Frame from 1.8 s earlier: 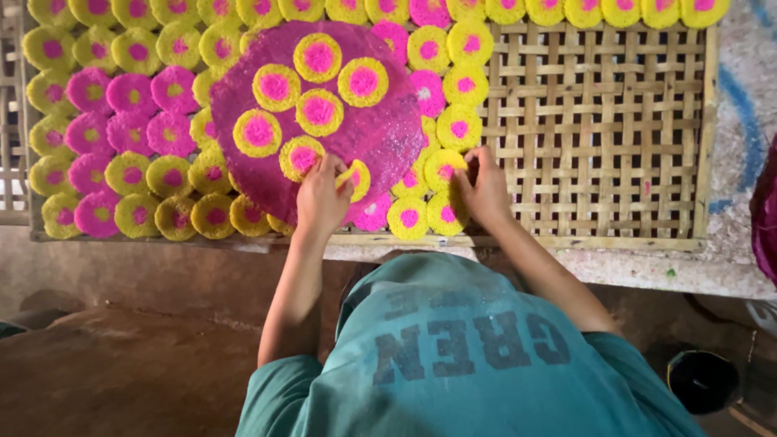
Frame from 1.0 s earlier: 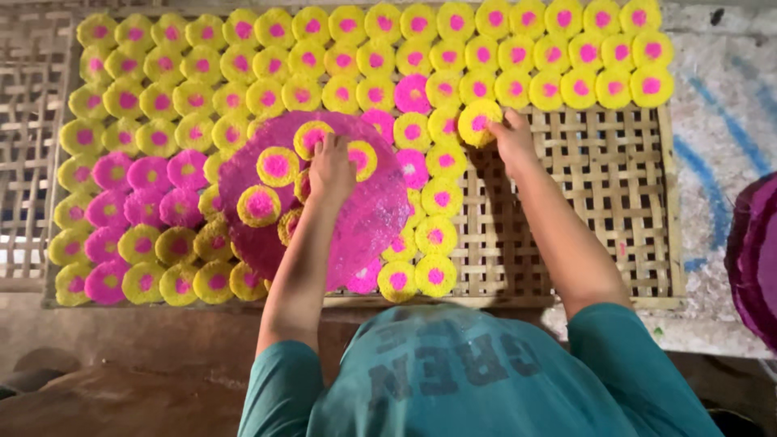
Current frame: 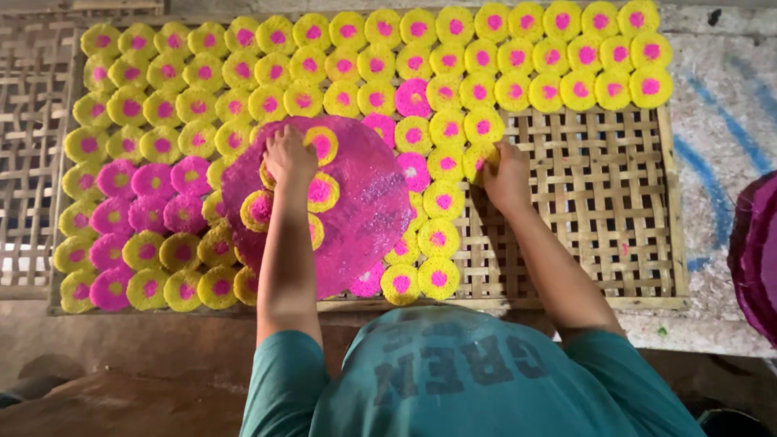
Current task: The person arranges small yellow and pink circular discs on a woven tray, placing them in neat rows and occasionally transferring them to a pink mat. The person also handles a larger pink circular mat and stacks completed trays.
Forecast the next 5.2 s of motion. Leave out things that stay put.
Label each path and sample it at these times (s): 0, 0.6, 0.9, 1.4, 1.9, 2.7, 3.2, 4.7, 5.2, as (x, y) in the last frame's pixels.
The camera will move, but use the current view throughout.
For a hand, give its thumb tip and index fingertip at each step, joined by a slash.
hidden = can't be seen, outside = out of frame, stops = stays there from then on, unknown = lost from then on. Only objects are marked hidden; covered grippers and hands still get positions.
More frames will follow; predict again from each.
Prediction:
round pink mat: (316, 206) (316, 206) (316, 206) (316, 206) (316, 206) (321, 185) (405, 191) (363, 164) (366, 172)
yellow disc with pink center: (319, 146) (475, 205) (479, 208) (482, 194) stops
yellow disc with pink center: (319, 192) (326, 189) (323, 198) (459, 244) (478, 231) stops
yellow disc with pink center: (311, 231) (311, 231) (311, 231) (341, 244) (369, 256) (484, 261) (477, 273) stops
yellow disc with pink center: (270, 172) (270, 172) (270, 172) (270, 172) (270, 172) (283, 155) hidden (529, 96) (529, 96)
yellow disc with pink center: (259, 211) (259, 211) (259, 211) (259, 211) (259, 211) (259, 211) hidden (522, 159) (536, 156)
left hand: (312, 147)/(296, 130) (331, 185)/(326, 161) (315, 192)/(309, 176) (325, 231)/(313, 203) (378, 268)/(375, 250) (282, 156)/(258, 146) (428, 215)/(412, 173) (433, 229)/(420, 197) (407, 222)/(412, 204)
right hand: (487, 166)/(495, 144) (479, 202)/(481, 185) (485, 205)/(497, 187) (466, 241)/(464, 226) (466, 255)/(459, 245) (483, 257)/(498, 235) (438, 183)/(438, 173) (519, 166)/(519, 151) (524, 177)/(516, 155)

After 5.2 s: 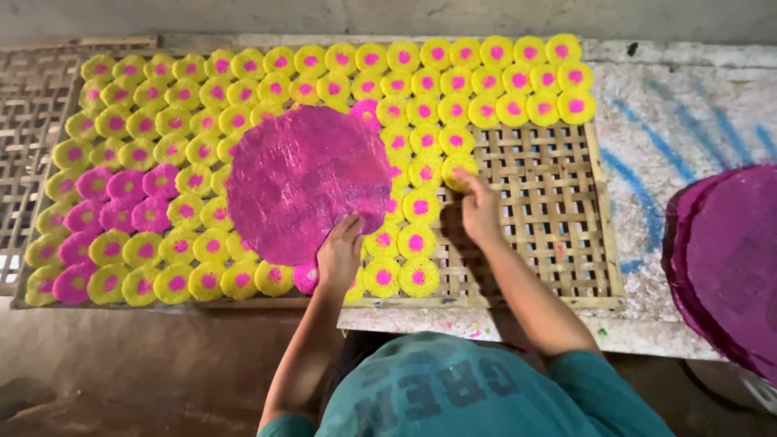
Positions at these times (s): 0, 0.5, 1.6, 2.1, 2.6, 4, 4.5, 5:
round pink mat: (308, 185) (473, 231) (739, 229) (772, 238) outside (723, 89) stops
stack of round pink mats: (731, 267) (731, 267) (729, 244) (758, 251) outside (722, 95) stops
yellow disc with pink center: (459, 171) hidden (475, 142) stops
left hand: (358, 235)/(362, 219) (460, 339)/(465, 308) (674, 239)/(649, 210) (695, 228)/(675, 225) (573, 205)/(570, 198) outside unknown
right hand: (462, 195)/(453, 175) (544, 237)/(541, 225) outside outside outside outside unknown

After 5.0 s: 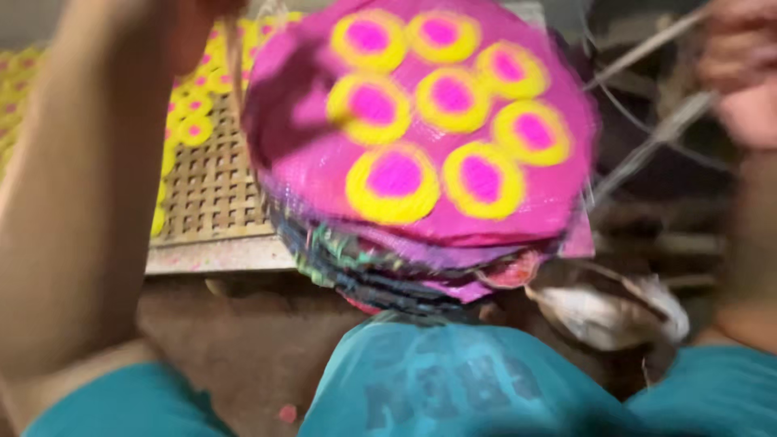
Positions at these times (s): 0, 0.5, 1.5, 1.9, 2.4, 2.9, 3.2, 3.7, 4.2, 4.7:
stack of black steamer trays with string handles: (419, 170) (418, 189) (386, 164) stops
round pink mat: (419, 121) (422, 160) (429, 146) (270, 96) (65, 164) stops
yellow disc with pink center: (442, 35) (426, 115) (425, 109) (289, 61) (124, 136) (120, 142) (183, 153) (158, 135) (148, 126) (148, 126)
yellow disc with pink center: (511, 69) (466, 131) (460, 121) (310, 51) (123, 155) (123, 155) (125, 160) (130, 167) (151, 162) (129, 144)
yellow disc with pink center: (531, 132) (470, 164) (453, 153) (272, 79) (52, 170) (52, 170) (52, 170) (52, 170) (52, 170) (101, 178)
yellow disc with pink center: (368, 40) (377, 121) (369, 104) (180, 58) outside stops
yellow disc with pink center: (453, 98) (428, 150) (414, 143) (245, 92) (51, 158) stops
yellow disc with pink center: (369, 108) (385, 164) (379, 154) (208, 113) (36, 167) stops
yellow disc with pink center: (392, 182) (399, 203) (384, 193) (199, 154) (15, 196) stops
yellow disc with pink center: (482, 180) (446, 196) (433, 187) (263, 138) (54, 202) stops
left hand: outside/(259, 6) (292, 123)/(305, 123) (360, 123)/(353, 118) (160, 83)/(169, 77) (1, 121)/(12, 118) (127, 144)/(130, 139) (139, 160)/(128, 138) (141, 176)/(140, 172) (108, 196)/(111, 181) (129, 197)/(132, 183)
right hand: (725, 50)/(683, 41) (581, 123)/(568, 125) (518, 139)/(523, 139) (394, 23)/(389, 29) (190, 185)/(191, 176) (178, 175)/(179, 172) (194, 152)/(203, 149) (190, 144)/(187, 126) (182, 168)/(184, 155) (168, 191)/(166, 194)

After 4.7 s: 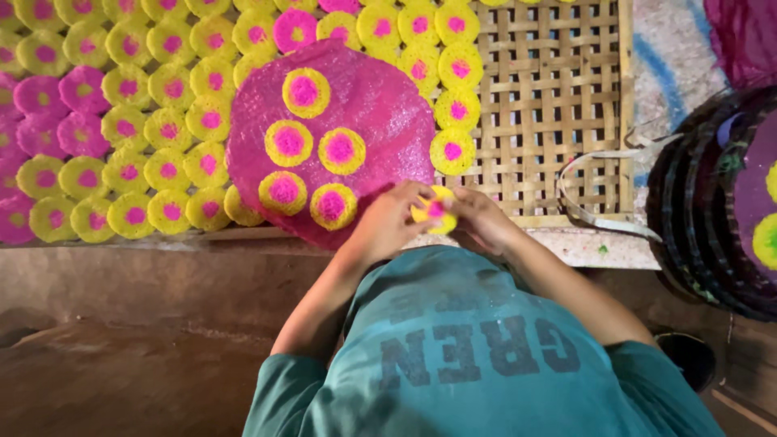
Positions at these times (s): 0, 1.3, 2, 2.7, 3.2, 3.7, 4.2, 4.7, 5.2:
round pink mat: (330, 143) (330, 143) (330, 143) (330, 143) (330, 143) (330, 143) (402, 144) (402, 155) (402, 155)
yellow disc with pink center: (306, 92) (491, 58) (483, 40) (483, 40) (483, 40) (483, 40) (483, 40) hidden hidden
yellow disc with pink center: (341, 149) (341, 149) (373, 144) (524, 41) (522, 43) (522, 43) (522, 43) (522, 43) hidden
yellow disc with pink center: (288, 142) (288, 142) (288, 142) (285, 140) (496, 60) (568, 27) (576, 27) stops
yellow disc with pink center: (283, 192) (283, 192) (283, 192) (283, 192) (283, 192) (282, 193) (472, 149) (578, 108) (610, 25)
yellow disc with pink center: (333, 205) (333, 205) (333, 205) (333, 205) (333, 205) (333, 205) (418, 115) (505, 23) hidden
left hand: (426, 216)/(423, 193) (313, 131)/(285, 100) (380, 145)/(374, 144) (282, 148)/(265, 151) (340, 142)/(325, 119) (276, 182)/(265, 185) (443, 175)/(434, 144) (501, 63)/(500, 46) (524, 41)/(511, 22)
right hand: (449, 199)/(436, 198) (492, 62)/(498, 49) (407, 137)/(393, 140) (528, 42)/(562, 2) (492, 77)/(490, 72) (559, 37)/(594, 12) (472, 134)/(464, 127) (571, 108)/(573, 98) (604, 31)/(616, 18)

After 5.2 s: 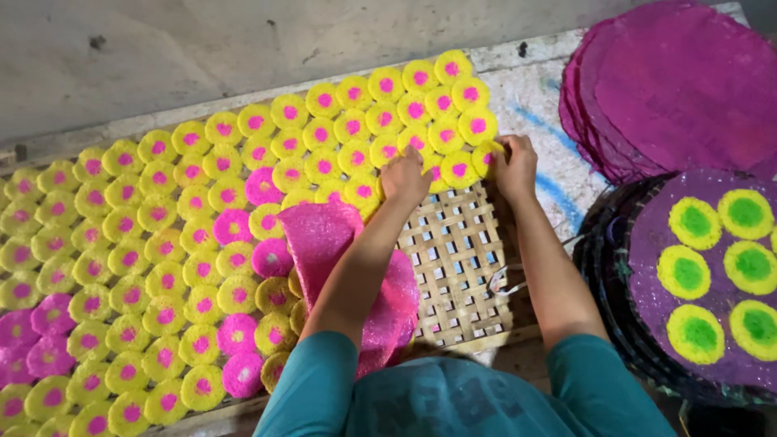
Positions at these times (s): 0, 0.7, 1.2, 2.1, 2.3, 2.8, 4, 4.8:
round pink mat: (352, 285) (347, 292) (268, 318) (239, 335) (275, 310) (678, 120) (579, 231) (579, 231)
round purplish-pink mat: (710, 277) (710, 277) (710, 277) (710, 277) (710, 277) (710, 277) (754, 267) (699, 394)
yellow disc with green center: hidden hidden hidden hidden hidden hidden outside (505, 242)
yellow disc with green center: hidden hidden hidden hidden hidden hidden (766, 201) (453, 229)
yellow disc with green center: hidden hidden hidden hidden hidden hidden outside (531, 295)
yellow disc with green center: hidden hidden hidden hidden hidden hidden (743, 214) (425, 278)
yellow disc with green center: hidden hidden hidden hidden hidden hidden (715, 262) (430, 329)
yellow disc with green center: hidden hidden hidden hidden hidden hidden outside (501, 357)
left hand: (432, 174)/(418, 162) (347, 267)/(355, 269) (192, 368)/(200, 350) (174, 354)/(175, 345) (298, 327)/(313, 302) (399, 315)/(400, 290) (641, 277)/(662, 253) (500, 259)/(505, 207)
right hand: (496, 153)/(500, 142) (410, 240)/(405, 230) (346, 346)/(330, 323) (389, 217)/(400, 186) (325, 253)/(320, 253) (738, 82)/(751, 61) outside (648, 176)/(636, 155)

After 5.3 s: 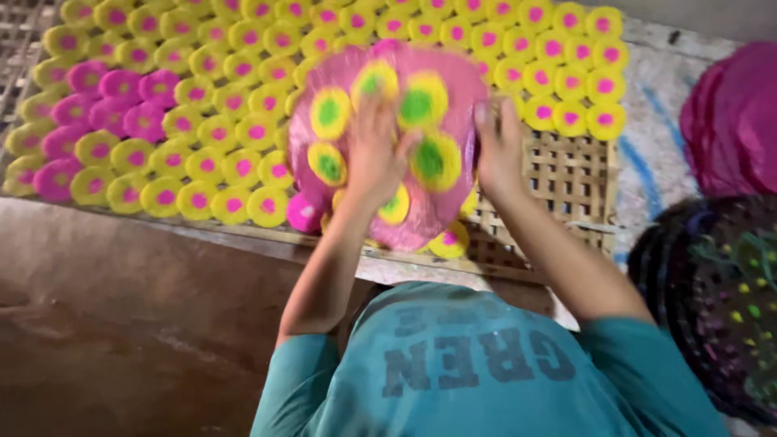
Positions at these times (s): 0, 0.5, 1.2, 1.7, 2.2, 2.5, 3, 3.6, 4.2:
round purplish-pink mat: (388, 146) (379, 166) (385, 161) stops
yellow disc with green center: (421, 102) (428, 144) (482, 169) (503, 170) (500, 160) (500, 160) (500, 160) (500, 160) hidden
yellow disc with green center: (374, 84) (389, 124) (389, 124) (434, 150) (491, 201) (491, 198) (488, 191) stops
yellow disc with green center: (435, 160) (436, 186) (436, 186) (436, 186) (436, 186) (445, 187) (478, 233) stops
yellow disc with green center: hidden (386, 161) (386, 161) (386, 161) (386, 161) (386, 161) (384, 154) (486, 178) (538, 122)
yellow disc with green center: (329, 113) (352, 124) stops
left hand: (419, 135)/(402, 87) (359, 120)/(350, 96) (439, 164)/(433, 130) (433, 147)/(425, 129) (427, 188)/(428, 160) (442, 190)/(437, 179) (375, 178)/(366, 146) (419, 176)/(414, 159) (352, 127)/(338, 117)
right hand: (481, 111)/(480, 112) (478, 178)/(477, 171) (486, 169)/(485, 157) (511, 171)/(526, 151) (493, 199)/(495, 185) (501, 201)/(513, 181) (485, 235)/(492, 216) (491, 179)/(488, 165) (498, 130)/(502, 115)

